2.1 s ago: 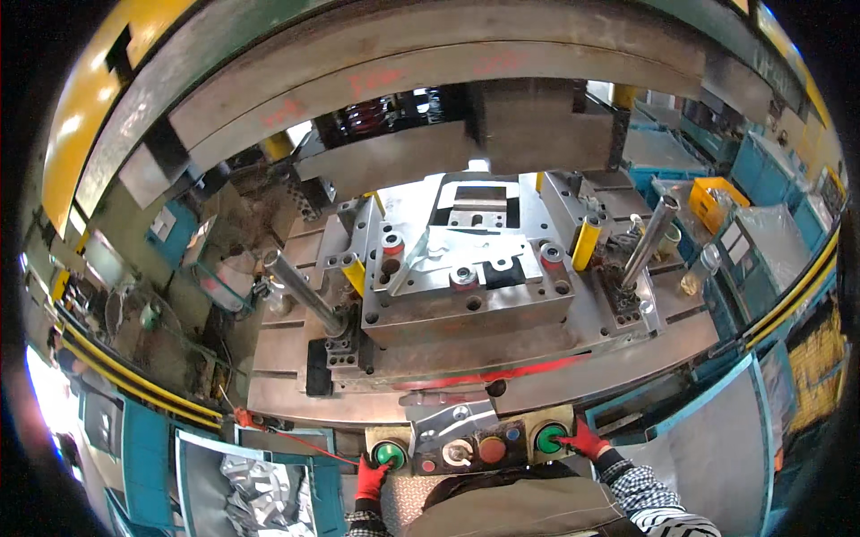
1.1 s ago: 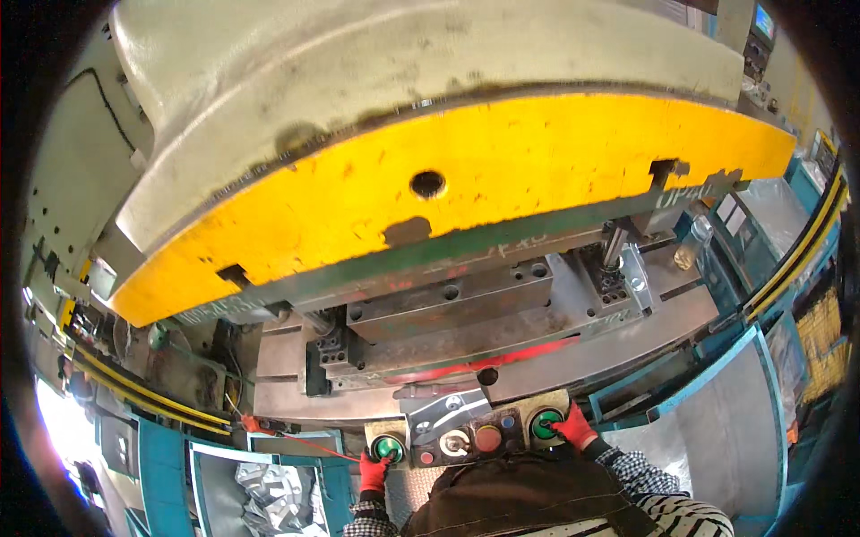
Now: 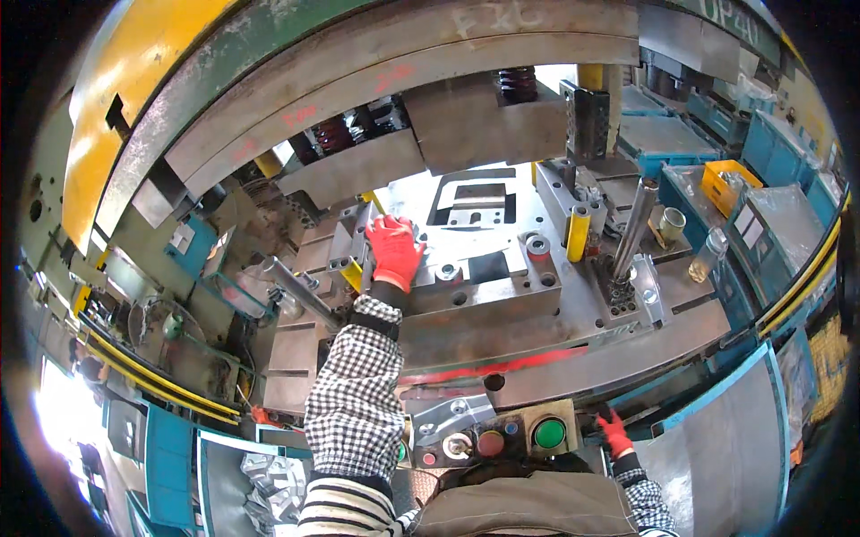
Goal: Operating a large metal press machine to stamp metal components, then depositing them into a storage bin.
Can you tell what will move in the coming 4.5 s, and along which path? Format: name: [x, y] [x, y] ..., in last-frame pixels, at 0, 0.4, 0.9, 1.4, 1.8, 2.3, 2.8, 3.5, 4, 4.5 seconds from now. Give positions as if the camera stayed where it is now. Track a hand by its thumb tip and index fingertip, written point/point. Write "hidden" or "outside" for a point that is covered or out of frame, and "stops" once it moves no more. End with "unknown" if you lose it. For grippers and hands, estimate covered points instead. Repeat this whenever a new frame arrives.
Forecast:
stamped metal bracket: [454, 247] [434, 232] [444, 415] [454, 415] stops
stamped metal bracket: [648, 289] [648, 289] [653, 283] [689, 318] [612, 330] [474, 232] [453, 249] [453, 249] [453, 249] hidden
left hand: [415, 241]/[402, 221] [385, 238]/[378, 221] [403, 430]/[395, 416] [420, 440]/[398, 428] [421, 435]/[409, 418] [384, 483]/[369, 477] [384, 477]/[375, 471] [397, 452]/[377, 444] stops
right hand: [589, 420]/[596, 407] [659, 333]/[675, 320] [667, 303]/[670, 308] [729, 345]/[723, 338] [659, 337]/[658, 316] [524, 208]/[519, 212] [475, 235]/[484, 203] [555, 437]/[570, 412] stops

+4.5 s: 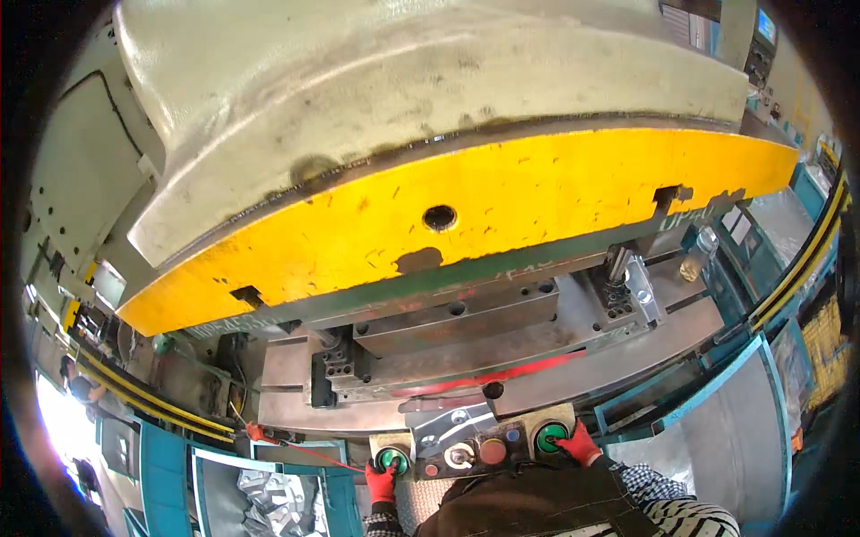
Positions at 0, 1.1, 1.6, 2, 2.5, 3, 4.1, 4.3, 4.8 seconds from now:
stamped metal bracket: hidden [431, 258] [431, 257] [433, 251] [435, 424] [455, 423] stops
stamped metal bracket: [641, 287] [641, 287] [641, 287] [634, 290] [651, 288] [718, 327] [450, 258] stops
left hand: [391, 467]/[373, 458] [407, 261]/[398, 237] [401, 260]/[388, 245] [385, 241]/[378, 224] [376, 448]/[369, 423] [421, 457]/[395, 437] [431, 442]/[409, 426] [430, 444]/[408, 426] [391, 458]/[359, 446]
right hand: [554, 443]/[572, 417] [579, 432]/[584, 421] [647, 319]/[667, 308] [648, 309]/[658, 312] [676, 293]/[669, 293] [724, 362]/[726, 347] [470, 250]/[482, 236] [464, 249]/[477, 220] [567, 432]/[572, 413]

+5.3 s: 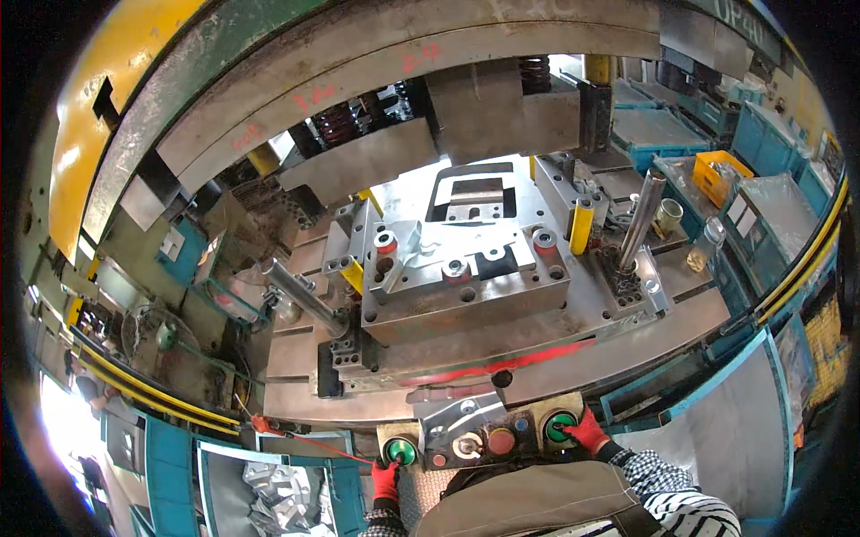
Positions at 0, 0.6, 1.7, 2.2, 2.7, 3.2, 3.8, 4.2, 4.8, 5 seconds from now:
stamped metal bracket: [454, 246] hidden [435, 245] [421, 240] [461, 427] [462, 413] stops
stamped metal bracket: [649, 279] [649, 279] [649, 279] [649, 279] [659, 282] [663, 273] [671, 360] [470, 216] [454, 245] [454, 245]
left hand: [397, 459]/[386, 455] [395, 458]/[386, 453] [412, 236]/[396, 218] [354, 259]/[344, 237] [418, 447]/[409, 424] [424, 437]/[402, 422] [428, 435]/[411, 420] [415, 452]/[392, 438] [367, 470]/[351, 464] [386, 460]/[363, 453]
right hand: [564, 429]/[577, 402] [561, 429]/[578, 402] [610, 402]/[617, 390] [655, 305]/[671, 303] [669, 286]/[672, 292] [679, 271]/[674, 277] [705, 366]/[701, 353] [531, 200]/[527, 206] [490, 234]/[504, 209] [535, 337]/[533, 315]

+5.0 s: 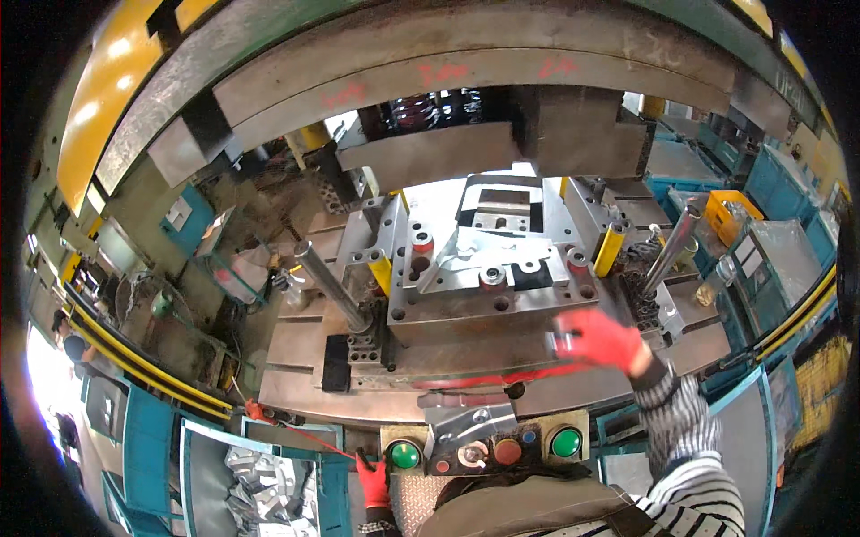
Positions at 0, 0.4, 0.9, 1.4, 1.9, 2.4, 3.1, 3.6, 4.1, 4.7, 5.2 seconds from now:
stamped metal bracket: [486, 255] [486, 255] [486, 255] [486, 255] [486, 255] [475, 249] [435, 435] [474, 424] stops
stamped metal bracket: [668, 311] [668, 311] [668, 311] [668, 311] [668, 311] [668, 311] [667, 311] [694, 326] [630, 341] [488, 248] [483, 252]
left hand: [384, 461]/[359, 451] [398, 463]/[377, 450] [398, 461]/[380, 448] [399, 458]/[381, 446] [374, 395]/[367, 389] [447, 236]/[437, 217] [385, 445]/[383, 430] [433, 445]/[412, 437] [434, 448]/[423, 429] [443, 447]/[426, 430] [441, 452]/[423, 431]
right hand: [562, 352]/[560, 330] [563, 448]/[580, 420] [561, 445]/[582, 419] [560, 446]/[581, 421] [561, 440]/[577, 417] [625, 420]/[634, 414] [682, 310]/[678, 318] [725, 358]/[720, 351] [687, 354]/[682, 335] [530, 237]/[541, 221] [532, 288]/[533, 261]

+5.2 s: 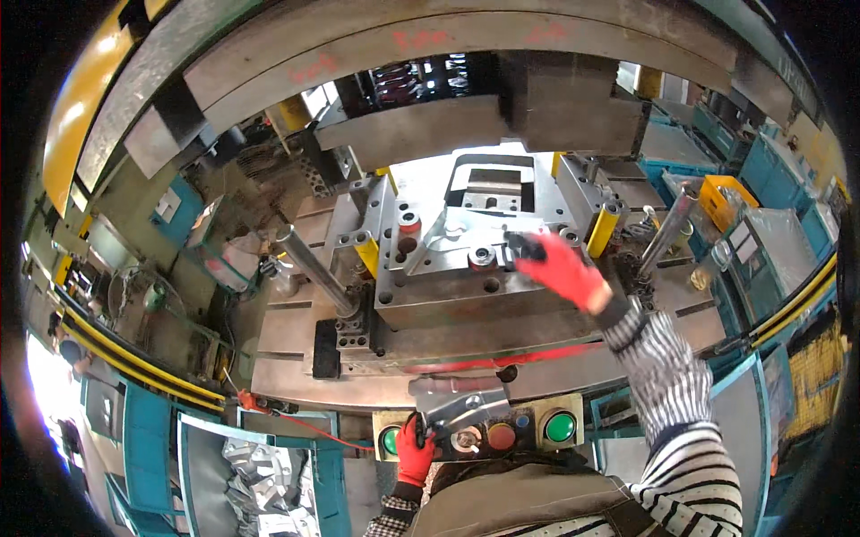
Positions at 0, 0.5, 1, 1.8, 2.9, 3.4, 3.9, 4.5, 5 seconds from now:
stamped metal bracket: [473, 234] [473, 234] [473, 234] hidden [459, 218] [457, 416] [458, 398] [503, 379] [483, 420]
stack of stamped metal brackets: hidden hidden hidden hidden hidden hidden [458, 404] [494, 389] [464, 438]
left hand: [434, 437]/[415, 417] [387, 444]/[372, 434] [387, 444]/[369, 432] [384, 441]/[372, 432] [412, 218]/[407, 196] [414, 431]/[409, 414] [437, 437]/[402, 412] [458, 416]/[435, 392] [423, 463]/[403, 436]
right hand: [523, 269]/[524, 241] [556, 432]/[572, 403] [552, 431]/[574, 405] [552, 431]/[571, 403] [605, 412]/[611, 402] [542, 393]/[542, 374] [502, 405]/[507, 376] [535, 379]/[534, 357] [523, 408]/[520, 386]

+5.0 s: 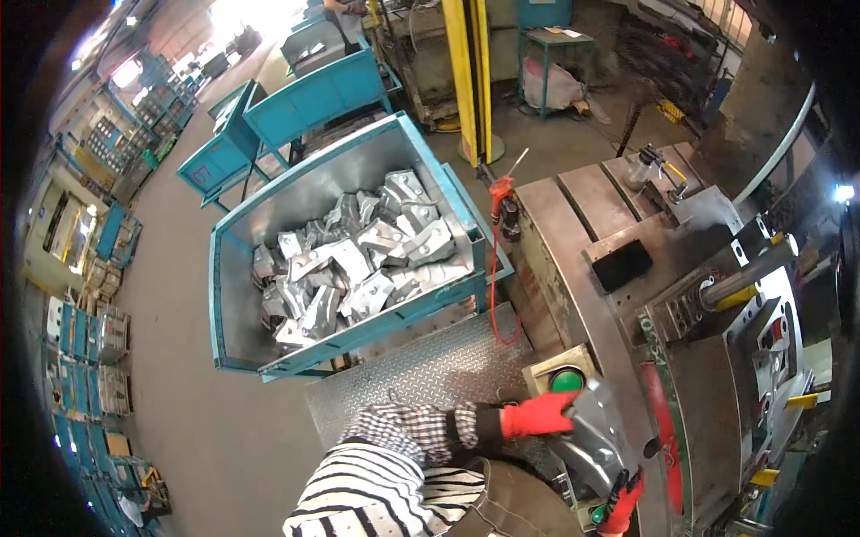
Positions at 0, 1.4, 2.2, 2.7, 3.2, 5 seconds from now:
stamped metal bracket: [593, 440] [319, 384] [304, 360] [301, 349] [287, 339] [328, 245]
stack of stamped metal brackets: [590, 444] [296, 370] [281, 343] [279, 330] [267, 319] [307, 234]
left hand: [568, 431]/[582, 393] [294, 387]/[291, 385] [272, 353]/[265, 351] [277, 340]/[283, 330] [252, 322]/[250, 315] [297, 237]/[289, 244]
right hand: [622, 477]/[637, 463] [492, 217]/[515, 198] [494, 247]/[516, 214] [497, 247]/[519, 213] [494, 250]/[516, 216] [501, 249]/[520, 218]

